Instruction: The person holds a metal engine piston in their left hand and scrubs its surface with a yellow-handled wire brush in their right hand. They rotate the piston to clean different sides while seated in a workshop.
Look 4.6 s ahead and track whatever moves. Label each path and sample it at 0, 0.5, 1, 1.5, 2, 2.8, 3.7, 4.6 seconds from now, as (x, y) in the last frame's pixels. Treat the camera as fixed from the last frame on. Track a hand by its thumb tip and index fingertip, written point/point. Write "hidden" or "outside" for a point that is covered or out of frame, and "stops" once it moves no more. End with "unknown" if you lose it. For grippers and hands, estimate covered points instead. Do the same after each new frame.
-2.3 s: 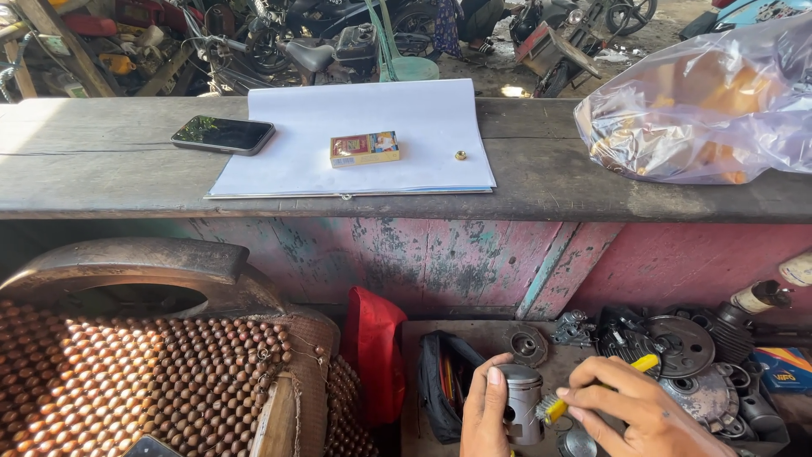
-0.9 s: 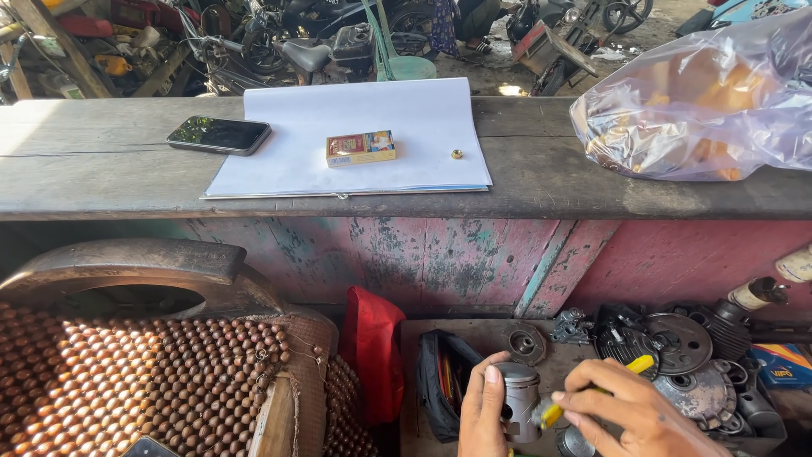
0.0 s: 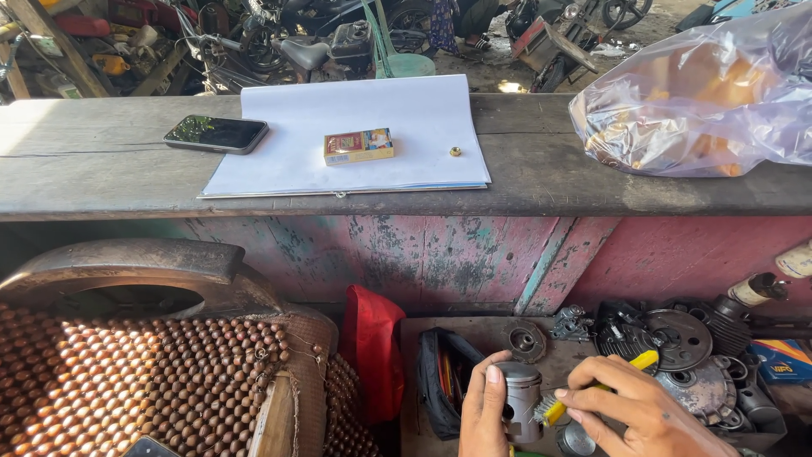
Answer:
yellow-handled wire brush: (557, 410) (551, 426) (560, 412) (553, 427) (558, 418) (553, 432) (553, 429) (565, 406)
right hand: (573, 408)/(561, 401) (566, 425)/(558, 419) (576, 412)/(572, 406) (569, 424)/(561, 421) (571, 417)/(567, 412) (565, 429)/(567, 429) (564, 425)/(564, 426) (582, 406)/(568, 398)

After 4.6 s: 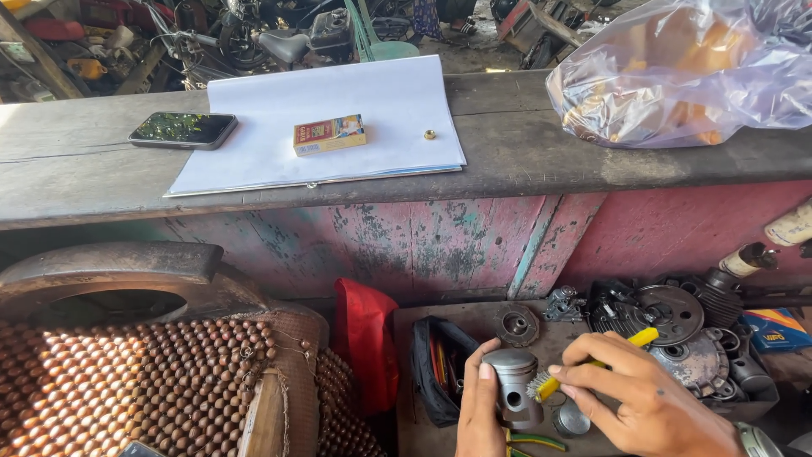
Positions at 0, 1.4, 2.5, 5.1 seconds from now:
yellow-handled wire brush: (549, 386) (549, 383) (538, 417) hidden
right hand: (566, 385)/(552, 378) (564, 383)/(555, 374) (551, 408)/(557, 409) (587, 414)/(574, 383)

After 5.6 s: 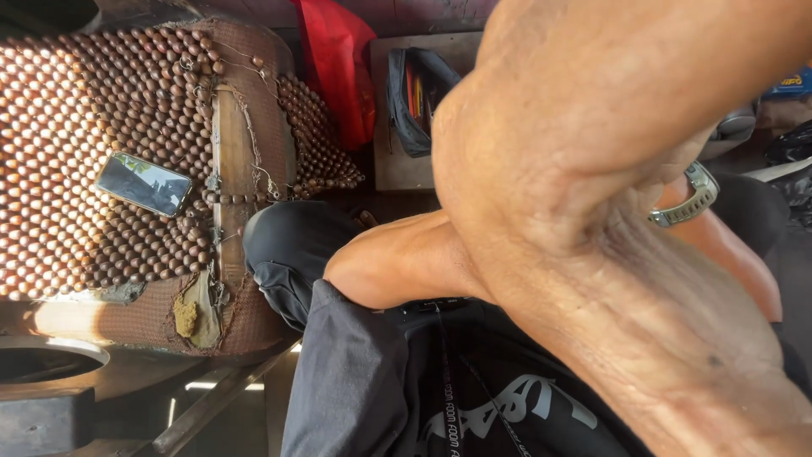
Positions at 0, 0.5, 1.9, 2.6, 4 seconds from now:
metal engine piston: hidden (564, 101) (449, 94) (452, 99) (454, 100)
yellow-handled wire brush: hidden (643, 73) (490, 69) (479, 80) (491, 84)
right hand: (511, 68)/(512, 34) (559, 114)/(569, 40) (504, 72)/(503, 63) (494, 80)/(494, 80) (511, 79)/(515, 82)

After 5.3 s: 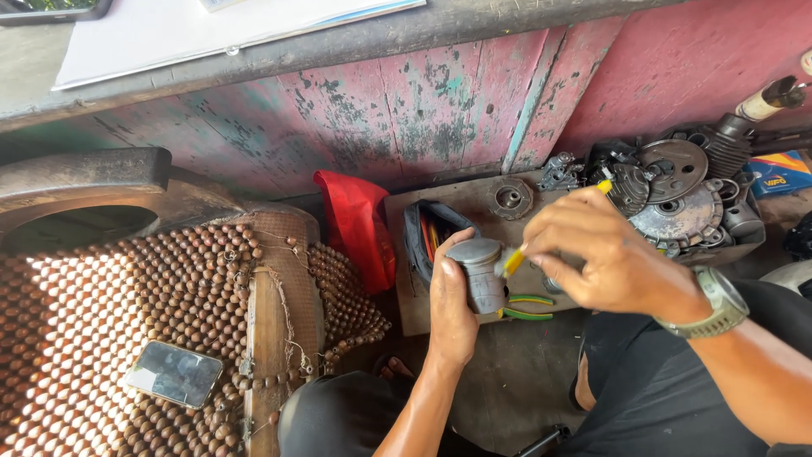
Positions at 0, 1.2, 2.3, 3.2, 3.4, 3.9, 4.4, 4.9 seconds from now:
metal engine piston: (481, 275) (485, 274) (480, 274) (474, 277) (476, 279) (469, 284) (473, 290) (473, 290)
yellow-handled wire brush: (515, 260) (514, 266) (513, 266) (530, 231) (527, 233) (522, 241) (530, 241) (532, 241)
left hand: (445, 263)/(472, 233) (460, 262)/(473, 231) (454, 264)/(468, 230) (429, 256)/(484, 233) (426, 258)/(484, 231) (421, 260)/(487, 247) (428, 256)/(491, 240) (431, 261)/(492, 238)
right hand: (528, 261)/(529, 257) (528, 261)/(527, 260) (526, 265)/(526, 261) (547, 235)/(547, 234) (546, 235)/(545, 231) (542, 244)/(536, 238) (550, 242)/(546, 236) (549, 243)/(548, 237)

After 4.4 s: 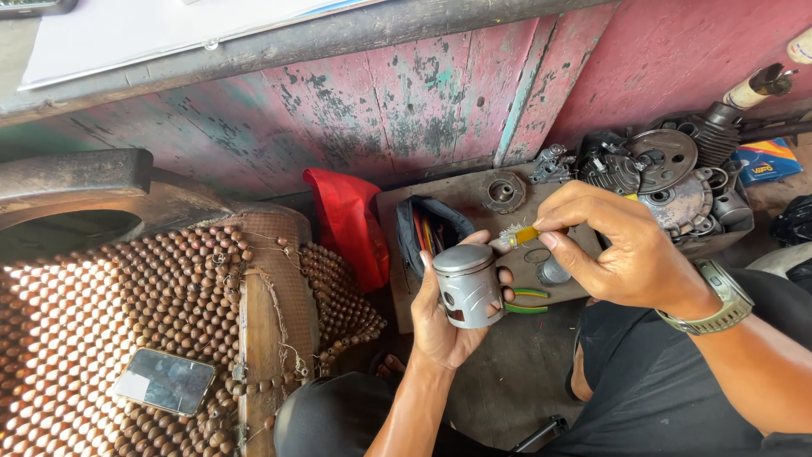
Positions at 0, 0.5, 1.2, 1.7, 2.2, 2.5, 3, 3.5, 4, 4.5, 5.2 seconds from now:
metal engine piston: (469, 286) (469, 286) (474, 283) (472, 280) (467, 271) (463, 270) (463, 271) (465, 271) stops
yellow-handled wire brush: (527, 235) (528, 235) (517, 244) (506, 257) (499, 240) (496, 237) (500, 235) (500, 243) (501, 245) (509, 240) (511, 242)
left hand: (423, 252)/(486, 234) (425, 257)/(487, 232) (437, 260)/(486, 228) (438, 260)/(482, 225) (436, 250)/(479, 214) (435, 250)/(475, 214) (436, 252)/(472, 216) (438, 254)/(474, 217) (438, 255)/(474, 216) (444, 257)/(478, 219) (449, 253)/(479, 219)
right hand: (546, 236)/(542, 230) (545, 236)/(544, 231) (533, 242)/(531, 239) (521, 254)/(521, 252) (515, 240)/(516, 236) (513, 235)/(513, 235) (516, 231)/(511, 232) (517, 240)/(515, 242) (516, 242)/(517, 244) (525, 237)/(524, 237) (526, 241)/(525, 241)

